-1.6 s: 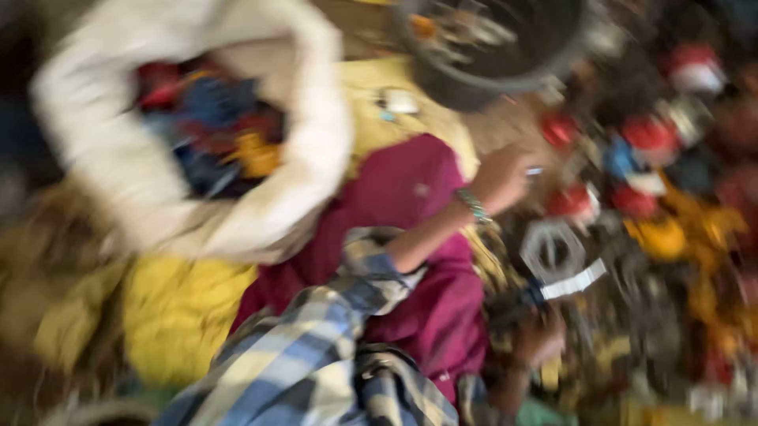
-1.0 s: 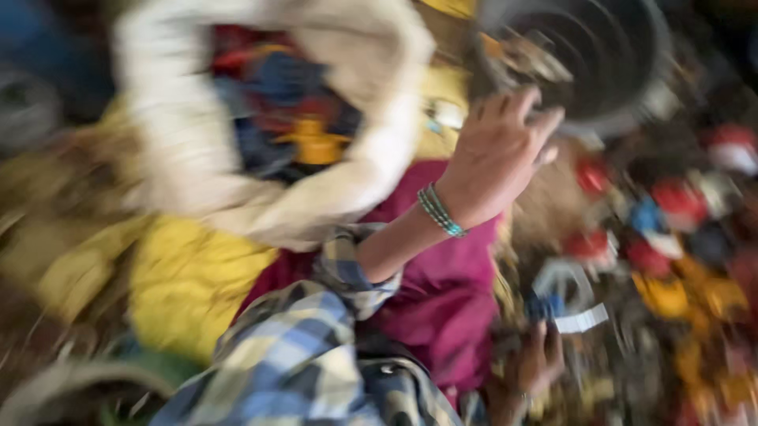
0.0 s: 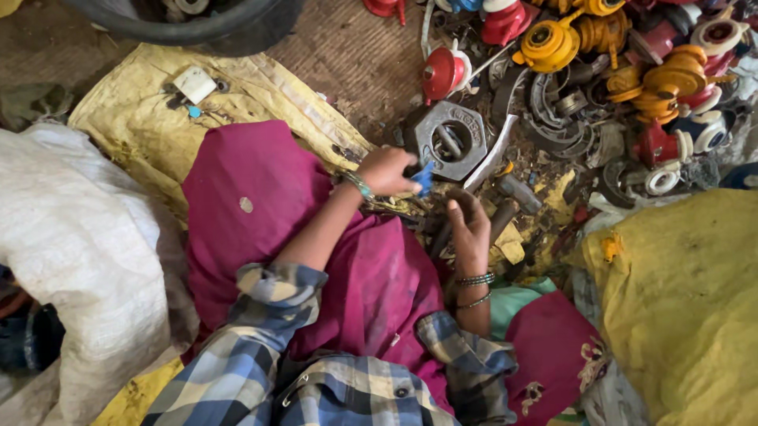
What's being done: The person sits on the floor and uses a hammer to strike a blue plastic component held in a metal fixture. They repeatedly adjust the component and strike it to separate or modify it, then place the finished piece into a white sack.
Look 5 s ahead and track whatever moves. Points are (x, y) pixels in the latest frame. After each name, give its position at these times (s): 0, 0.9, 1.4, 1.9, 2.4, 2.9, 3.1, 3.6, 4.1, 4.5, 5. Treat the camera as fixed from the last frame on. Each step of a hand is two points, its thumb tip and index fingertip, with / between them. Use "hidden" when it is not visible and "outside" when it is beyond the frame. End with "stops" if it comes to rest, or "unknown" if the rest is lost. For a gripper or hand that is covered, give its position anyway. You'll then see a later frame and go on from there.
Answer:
blue gas regulator: (422, 180) (447, 187) (403, 145) (390, 149) (385, 147) (382, 144) (382, 142) (384, 146) (383, 138) (383, 136) (379, 129)
long machete blade: (483, 169) (483, 170) (485, 165) (494, 143) (455, 140) (457, 135) (505, 105) (518, 99) (532, 92) (493, 108) (435, 137)
left hand: (415, 187)/(407, 176) (443, 171)/(441, 170) (425, 125)/(420, 135) (433, 142)/(422, 141) (435, 145)/(419, 137) (436, 147)/(420, 139) (437, 147)/(417, 139) (436, 149)/(420, 143) (435, 142)/(415, 136) (434, 136)/(421, 127) (435, 131)/(423, 126)
right hand: (451, 205)/(453, 191) (469, 201)/(456, 193) (437, 214)/(462, 211) (459, 206)/(468, 208) (447, 203)/(460, 200) (448, 206)/(463, 197) (457, 208)/(469, 205) (452, 208)/(466, 204) (462, 209)/(472, 207) (458, 204)/(472, 202) (435, 201)/(448, 201)

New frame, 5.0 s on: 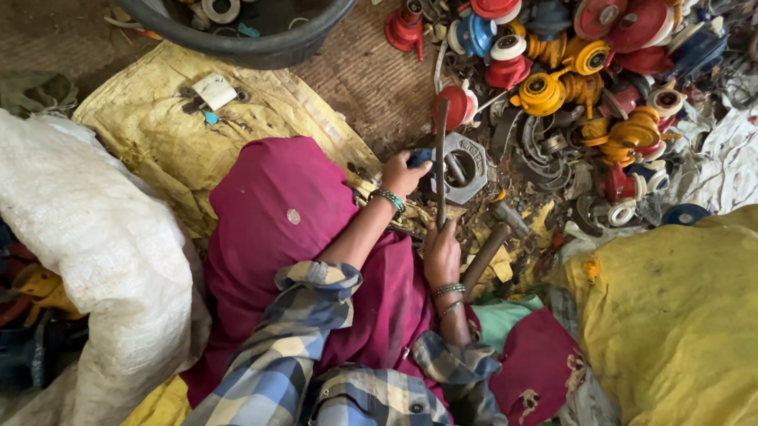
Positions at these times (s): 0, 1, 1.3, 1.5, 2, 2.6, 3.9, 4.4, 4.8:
long machete blade: (441, 166) (489, 149) (505, 143) (497, 145) (479, 149) (459, 154) (453, 160) (455, 159) (442, 163)
left hand: (436, 160)/(423, 153) (436, 161)/(422, 159) (435, 159)/(421, 156) (435, 162)/(421, 159) (434, 159)/(419, 156) (434, 155)/(419, 154) (443, 170)/(412, 176) (430, 146)/(424, 139) (432, 157)/(416, 150)
right hand: (433, 223)/(444, 224) (448, 228)/(455, 225) (461, 229)/(467, 229) (450, 223)/(456, 224) (443, 223)/(452, 218) (446, 212)/(455, 210) (438, 216)/(442, 222) (439, 215)/(444, 219) (433, 218)/(438, 223)

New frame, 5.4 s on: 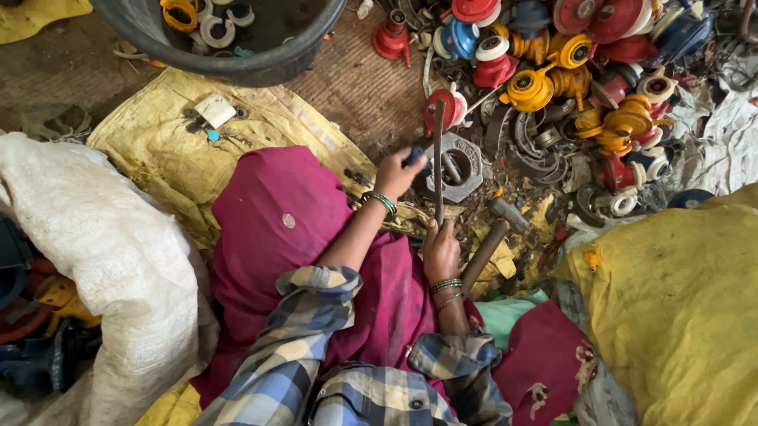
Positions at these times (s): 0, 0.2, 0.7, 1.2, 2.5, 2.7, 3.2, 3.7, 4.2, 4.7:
blue gas regulator: (415, 159) (413, 161) (417, 157) (417, 160) (418, 161) (416, 162) (404, 170) (409, 156) (433, 149) (316, 15)
long machete blade: (438, 166) (437, 165) (485, 139) (584, 139) (446, 153) (569, 125) (473, 158) (502, 201) (483, 182) (483, 182)
left hand: (428, 158)/(419, 153) (426, 149)/(416, 161) (428, 151)/(419, 157) (428, 154)/(417, 155) (427, 148)/(414, 154) (424, 154)/(412, 159) (423, 165)/(405, 155) (401, 133)/(400, 147) (412, 131)/(429, 140) (258, 34)/(288, 10)
right hand: (432, 220)/(440, 225) (432, 219)/(440, 226) (450, 225)/(455, 222) (473, 232)/(469, 226) (439, 208)/(450, 205) (466, 223)/(464, 218) (455, 215)/(451, 221) (461, 213)/(461, 215) (444, 214)/(458, 204) (443, 190)/(445, 186)

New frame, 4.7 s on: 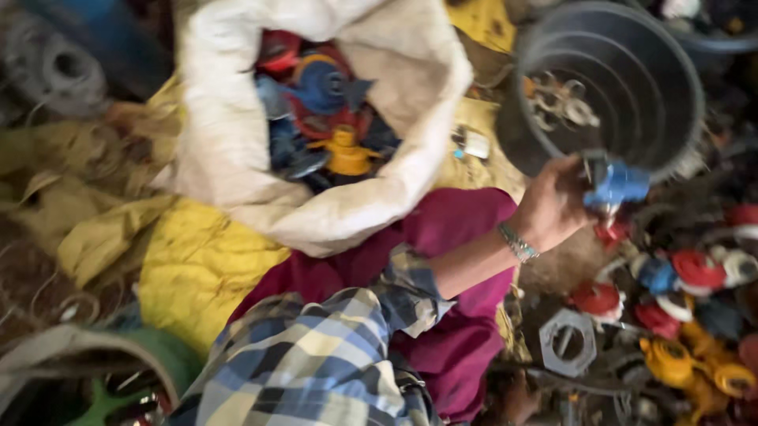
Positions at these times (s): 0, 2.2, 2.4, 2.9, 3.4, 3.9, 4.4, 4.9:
white woven sack: (322, 124) (352, 160) (342, 155) (308, 144) stops
left hand: (570, 158)/(602, 166) (230, 72)/(229, 77) (342, 219)/(335, 169) (322, 181)/(310, 173) (553, 367)/(535, 354) (504, 330)/(501, 323) (523, 328)/(522, 321) (570, 326)/(563, 328)
right hand: (515, 352)/(517, 351) (441, 183)/(439, 189) (445, 187)/(444, 201) (467, 238)/(469, 242) (517, 394)/(520, 399) outside outside outside

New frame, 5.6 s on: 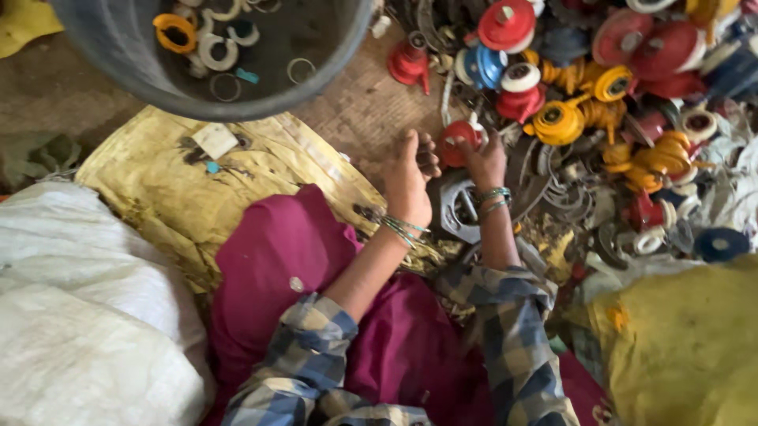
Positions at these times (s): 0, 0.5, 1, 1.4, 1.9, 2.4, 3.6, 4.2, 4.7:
red regulator with white base: (462, 142) (444, 85) (440, 96) stops
red regulator with white collar: (649, 213) (649, 213) (649, 213) (649, 213) (649, 213) (649, 213) (649, 213) (648, 214) (632, 204)
left hand: (411, 134)/(424, 140) (414, 131)/(424, 134) (413, 131)/(407, 120) (271, 140)/(289, 121) unknown
right hand: (453, 130)/(487, 118) (461, 91)/(462, 86) (488, 228)/(485, 220) (501, 254)/(508, 246) (487, 256)/(494, 249) (480, 268)/(485, 260) (576, 214)/(618, 217) (668, 217)/(693, 223) (654, 213)/(652, 216)

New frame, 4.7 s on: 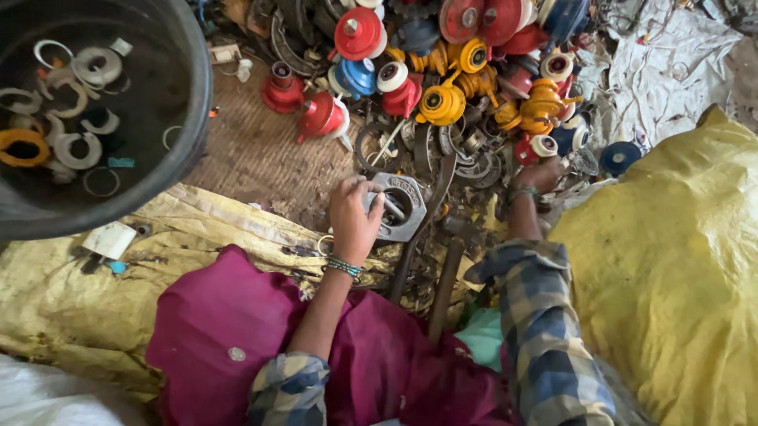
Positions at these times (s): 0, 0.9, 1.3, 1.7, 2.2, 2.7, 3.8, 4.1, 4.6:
red regulator with white collar: (535, 148) (502, 137) stops
white plastic ring: (562, 178) (562, 178) (523, 173) (418, 193) (48, 88) stops
worn brownish regulator: hidden hidden hidden hidden hidden hidden (503, 132) (420, 202) (360, 192)
left hand: (382, 196)/(375, 191) (381, 197)/(376, 190) (384, 196)/(379, 191) (418, 199)/(409, 180) (318, 148)/(299, 129) (341, 168)/(328, 158) (391, 189)/(379, 170) (440, 243)/(417, 182) (380, 191)/(351, 174)
right hand: (555, 149)/(555, 152) (533, 166)/(545, 159) (504, 172)/(511, 163) (427, 218)/(419, 207) (432, 221)/(426, 206) (509, 113)/(539, 89) (519, 123)/(526, 115) (443, 189)/(438, 185) (444, 272)/(457, 256)

